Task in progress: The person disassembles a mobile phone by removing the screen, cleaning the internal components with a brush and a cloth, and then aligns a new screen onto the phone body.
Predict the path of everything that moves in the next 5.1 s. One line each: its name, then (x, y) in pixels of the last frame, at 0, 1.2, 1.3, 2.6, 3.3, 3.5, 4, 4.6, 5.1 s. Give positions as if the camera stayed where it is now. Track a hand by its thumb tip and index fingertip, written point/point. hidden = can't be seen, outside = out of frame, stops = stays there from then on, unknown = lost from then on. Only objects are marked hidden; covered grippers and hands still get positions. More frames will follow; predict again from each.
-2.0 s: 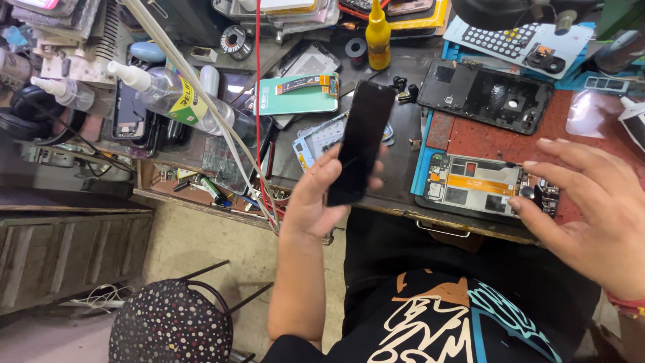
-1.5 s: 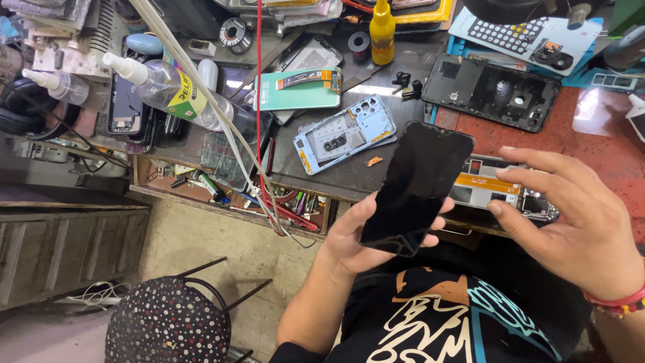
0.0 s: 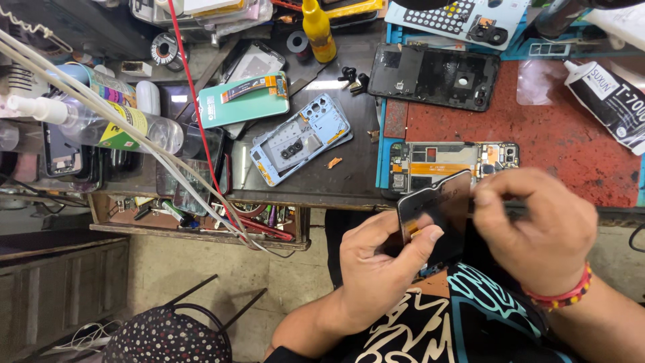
phone screen with silver back and orange flex cable: (435, 220) (499, 205) (504, 204) (342, 167) (292, 130) (292, 131) (294, 125) (297, 123) (291, 132)
opened phone body: (453, 167) (453, 167) (453, 167) (453, 167) (458, 159) stops
left hand: (432, 231)/(425, 223) (448, 264)/(453, 219) (447, 264)/(453, 220) (306, 195)/(303, 168) (270, 144)/(260, 123) (271, 142)/(258, 121) (272, 143)/(263, 124) (277, 143)/(266, 126) (375, 171)/(383, 156)
right hand: (481, 186)/(491, 192) (580, 160)/(566, 168) (586, 164)/(571, 173) (468, 192)/(480, 154) (476, 194)/(474, 137) (470, 193)/(470, 140) (405, 173)/(408, 162) (402, 168)/(417, 157) (433, 78)/(435, 69)

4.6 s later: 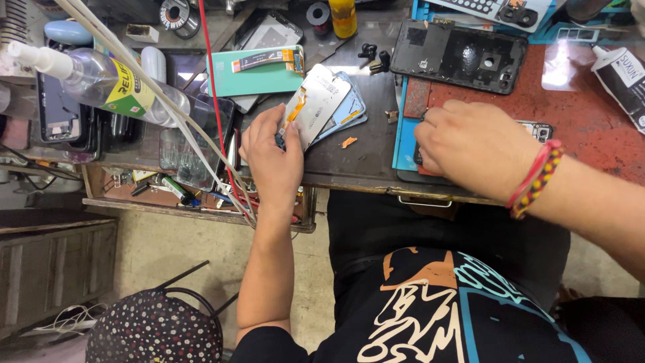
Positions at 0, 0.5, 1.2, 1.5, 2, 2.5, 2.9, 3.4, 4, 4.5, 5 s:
opened phone body: (484, 146) (485, 149) (483, 150) (483, 151) (487, 153) (489, 153) (485, 159) (502, 141) (418, 144) (418, 165) (495, 162)
left hand: (292, 127)/(282, 108) (397, 160)/(408, 144) (422, 159)/(413, 163) (420, 160)/(407, 154) (404, 158)/(395, 150) (361, 153)/(343, 163) (416, 182)/(430, 163) (449, 139)/(458, 114) (352, 142)/(354, 132) (348, 155)/(354, 148) (429, 137)/(433, 135)
right hand: (424, 159)/(440, 148) (464, 67)/(466, 58) (460, 173)/(459, 156) (461, 175)/(459, 158) (459, 196)/(462, 167) (468, 198)/(471, 173) (491, 200)/(479, 180) (547, 148)/(556, 131) (550, 124)/(548, 108) (525, 130)/(535, 129) (590, 186)/(585, 168)

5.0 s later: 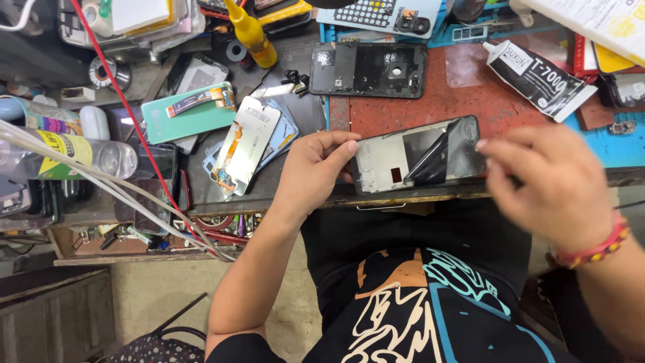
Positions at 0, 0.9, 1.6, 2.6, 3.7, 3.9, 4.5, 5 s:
opened phone body: (417, 154) (430, 153) (430, 148) (428, 150) (440, 155) (433, 154) stops
black and white T-7000 glue tube: (539, 80) (539, 80) (539, 80) (539, 80) (528, 79) (512, 83) (492, 96) (492, 96)
left hand: (354, 144)/(360, 141) (368, 140)/(376, 138) (360, 132)/(371, 136) (375, 179)/(368, 154) (427, 211)/(421, 169) (419, 209)/(411, 169) (406, 206)/(400, 175) (387, 206)/(381, 183)
right hand: (495, 161)/(485, 146) (408, 207)/(392, 177) (464, 175)/(461, 128) (483, 153)/(461, 143) (512, 94)/(533, 49) (496, 96)/(508, 57) (471, 29)/(488, 30) (484, 43)/(492, 45)

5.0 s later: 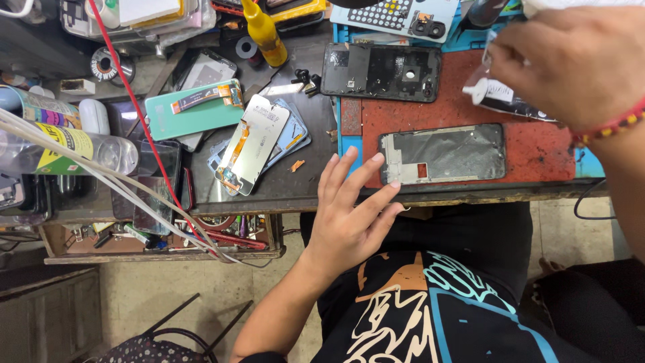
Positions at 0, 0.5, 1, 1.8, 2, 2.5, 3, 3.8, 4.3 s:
metal tweezers: hidden (495, 68) (505, 113) (437, 133) (447, 191) (473, 215) (452, 230) (446, 226) (439, 224)
clear plastic bag with SIM tray: (494, 66) (499, 72) (519, 84) (496, 78) stops
left hand: (400, 209)/(397, 185) (410, 200)/(410, 182) (487, 141)/(495, 101) (426, 160)/(417, 133) (454, 207)/(444, 171) (403, 207)/(373, 143) (409, 204)/(377, 138) unknown
right hand: (511, 49)/(518, 51) (516, 85)/(532, 77) (547, 100)/(546, 93) (535, 98)/(534, 84) (464, 196)/(446, 171) (439, 196)/(438, 184) (424, 218)/(429, 211) (411, 217)/(422, 211) (407, 215)/(419, 209)

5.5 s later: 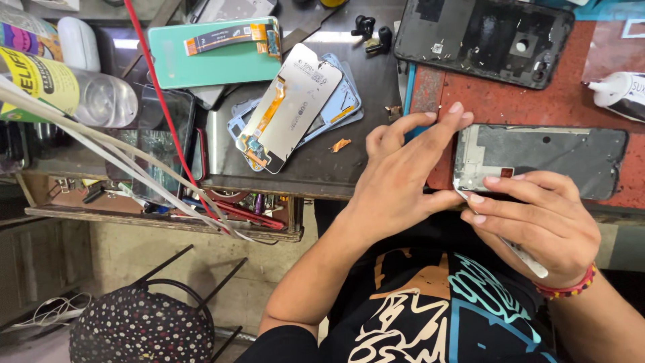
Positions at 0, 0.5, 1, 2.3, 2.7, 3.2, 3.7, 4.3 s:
metal tweezers: (501, 234) (503, 231) (503, 231) (547, 214) (558, 179) (545, 177) (542, 179) hidden
left hand: (462, 201)/(453, 111) (462, 202)/(452, 111) (462, 202)/(450, 111) (472, 207)/(455, 106) (476, 209)/(453, 106) (480, 207)/(447, 108) stops
right hand: (467, 214)/(479, 214) (467, 213)/(481, 213) (466, 215)/(482, 216) (496, 203)/(515, 196) (515, 150)/(541, 161) (503, 145)/(530, 155) (497, 150)/(522, 161) outside/(639, 177)

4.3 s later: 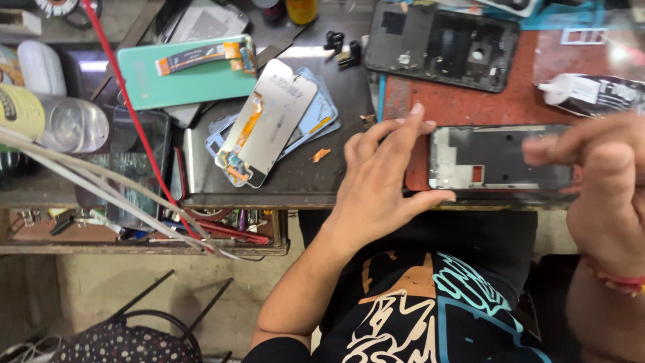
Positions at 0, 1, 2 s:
left hand: (449, 204)/(415, 106) (451, 199)/(431, 114) (452, 193)/(451, 147)
right hand: (605, 147)/(574, 161) (523, 96)/(519, 87) outside

